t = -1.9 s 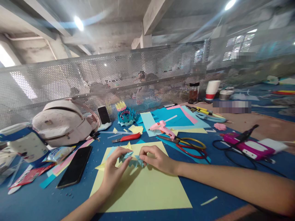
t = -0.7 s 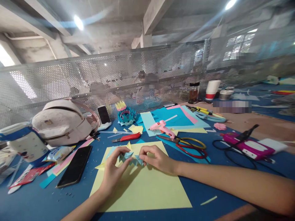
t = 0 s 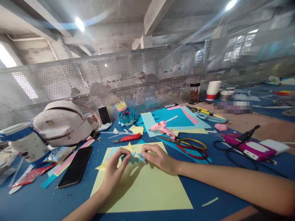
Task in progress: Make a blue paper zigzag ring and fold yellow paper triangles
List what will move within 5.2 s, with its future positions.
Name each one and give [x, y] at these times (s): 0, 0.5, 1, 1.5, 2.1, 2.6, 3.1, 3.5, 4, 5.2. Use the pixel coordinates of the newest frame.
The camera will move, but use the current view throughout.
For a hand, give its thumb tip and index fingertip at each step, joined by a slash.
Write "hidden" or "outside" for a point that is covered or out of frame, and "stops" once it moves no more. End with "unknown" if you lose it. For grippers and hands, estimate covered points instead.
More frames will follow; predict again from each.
light blue zigzag paper strip: [136, 157] [138, 156] [139, 158] [139, 158] [138, 156] [138, 158] [131, 147] [136, 156] stops
left hand: [129, 154]/[130, 156] [133, 155]/[133, 155] [136, 157]/[138, 155] [137, 160]/[140, 157] [136, 159]/[136, 158] [138, 160]/[137, 162] [132, 152]/[131, 154] [141, 159]/[139, 160] [132, 155]/[134, 155] [132, 157]/[132, 165]
right hand: [141, 152]/[146, 161] [142, 149]/[147, 158] [142, 157]/[147, 160] [141, 155]/[145, 160] [140, 153]/[143, 155] [140, 155]/[142, 157] [145, 147]/[143, 144] [139, 159]/[140, 158] stops

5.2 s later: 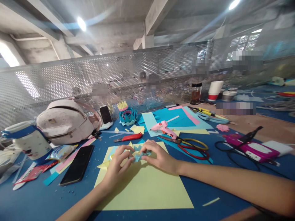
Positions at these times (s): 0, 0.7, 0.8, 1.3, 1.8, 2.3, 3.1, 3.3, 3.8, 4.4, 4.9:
light blue zigzag paper strip: [137, 155] [137, 152] [137, 152] [137, 153] [138, 155] [140, 159] [135, 167] [132, 167] [133, 165] [138, 160] [138, 163]
left hand: [133, 156]/[133, 164] [132, 155]/[133, 158] [132, 155]/[133, 158] [131, 155]/[132, 157] [132, 157]/[133, 160] [140, 170]/[147, 167] [127, 156]/[132, 148] [128, 154]/[133, 150] [122, 157]/[132, 147] [133, 158]/[135, 152] [128, 151]/[130, 152]
right hand: [140, 156]/[143, 157] [143, 149]/[141, 150] [143, 149]/[141, 149] [143, 149]/[141, 150] [141, 158]/[137, 152] [141, 154]/[145, 153] [139, 164]/[146, 161] [139, 155]/[141, 158] [140, 165]/[136, 165] [142, 149]/[142, 154] [144, 145]/[148, 151]

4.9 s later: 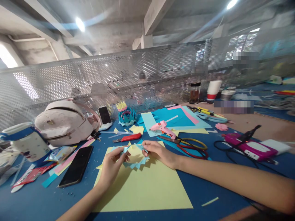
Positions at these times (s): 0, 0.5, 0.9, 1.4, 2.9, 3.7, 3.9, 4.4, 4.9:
light blue zigzag paper strip: [137, 163] [137, 185] [137, 185] [135, 181] stops
pink hot glue gun: [163, 128] [163, 128] [163, 128] [161, 128] [151, 143] stops
left hand: [127, 151]/[129, 153] [125, 150]/[122, 151] [123, 152]/[124, 151] [121, 154]/[124, 153] [123, 153]/[124, 154] [123, 153]/[124, 154] [123, 152]/[124, 153] stops
right hand: [143, 145]/[147, 152] [145, 151]/[143, 153] [172, 128]/[174, 132] [159, 133]/[162, 132] [153, 149]/[155, 155] [153, 148]/[160, 154] [153, 147]/[160, 153] [153, 147]/[161, 153] [153, 149]/[160, 156]

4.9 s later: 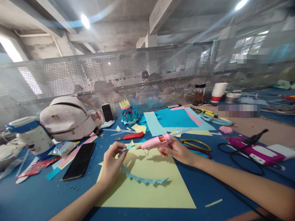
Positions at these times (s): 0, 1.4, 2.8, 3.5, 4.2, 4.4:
light blue zigzag paper strip: [139, 179] [139, 180] [139, 163] [144, 155] [143, 158] [143, 157]
pink hot glue gun: [157, 142] [170, 127] stops
left hand: [126, 149]/[126, 150] [127, 150]/[126, 151] [132, 152]/[127, 150] [137, 152]/[135, 156] [138, 156]/[137, 159] [138, 156]/[137, 159]
right hand: [158, 148]/[164, 155] [168, 130]/[171, 134] [150, 138]/[149, 142] [151, 145]/[155, 146] [147, 151]/[151, 152] [148, 150]/[151, 152]

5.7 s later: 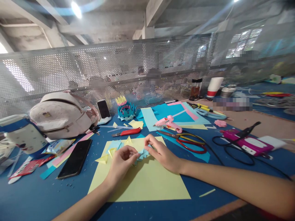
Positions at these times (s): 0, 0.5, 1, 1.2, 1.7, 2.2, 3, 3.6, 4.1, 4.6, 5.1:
light blue zigzag paper strip: [143, 155] [143, 156] [141, 153] [137, 152] [138, 151] [138, 150] [137, 151] [133, 147] [137, 152] [139, 155] [140, 156]
left hand: [142, 152]/[137, 155] [143, 154]/[136, 157] [139, 153]/[134, 156] [135, 153]/[133, 157] [135, 158]/[135, 165] [138, 162]/[137, 168] [139, 163]/[138, 169] [131, 153]/[133, 157] [133, 154]/[136, 156] [137, 156]/[137, 163] [138, 156]/[137, 163]
right hand: [144, 145]/[147, 148] [144, 147]/[146, 149] [145, 152]/[144, 149] [144, 152]/[144, 149] [143, 157]/[143, 155] [143, 160]/[143, 160] [144, 160]/[145, 162] [150, 137]/[153, 143] [145, 154]/[145, 153] [145, 157]/[147, 157] [145, 159]/[147, 159]

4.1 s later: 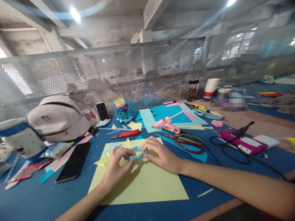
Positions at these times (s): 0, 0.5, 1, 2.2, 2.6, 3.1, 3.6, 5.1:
light blue zigzag paper strip: [136, 153] [137, 156] [138, 157] [139, 158] stops
left hand: [132, 155]/[134, 157] [136, 158]/[135, 164] [136, 157]/[136, 164] [137, 159]/[137, 162] [138, 160]/[135, 165] [139, 158]/[140, 164] [137, 157]/[137, 166] [137, 158]/[136, 171]
right hand: [143, 155]/[144, 154] [143, 158]/[145, 158] stops

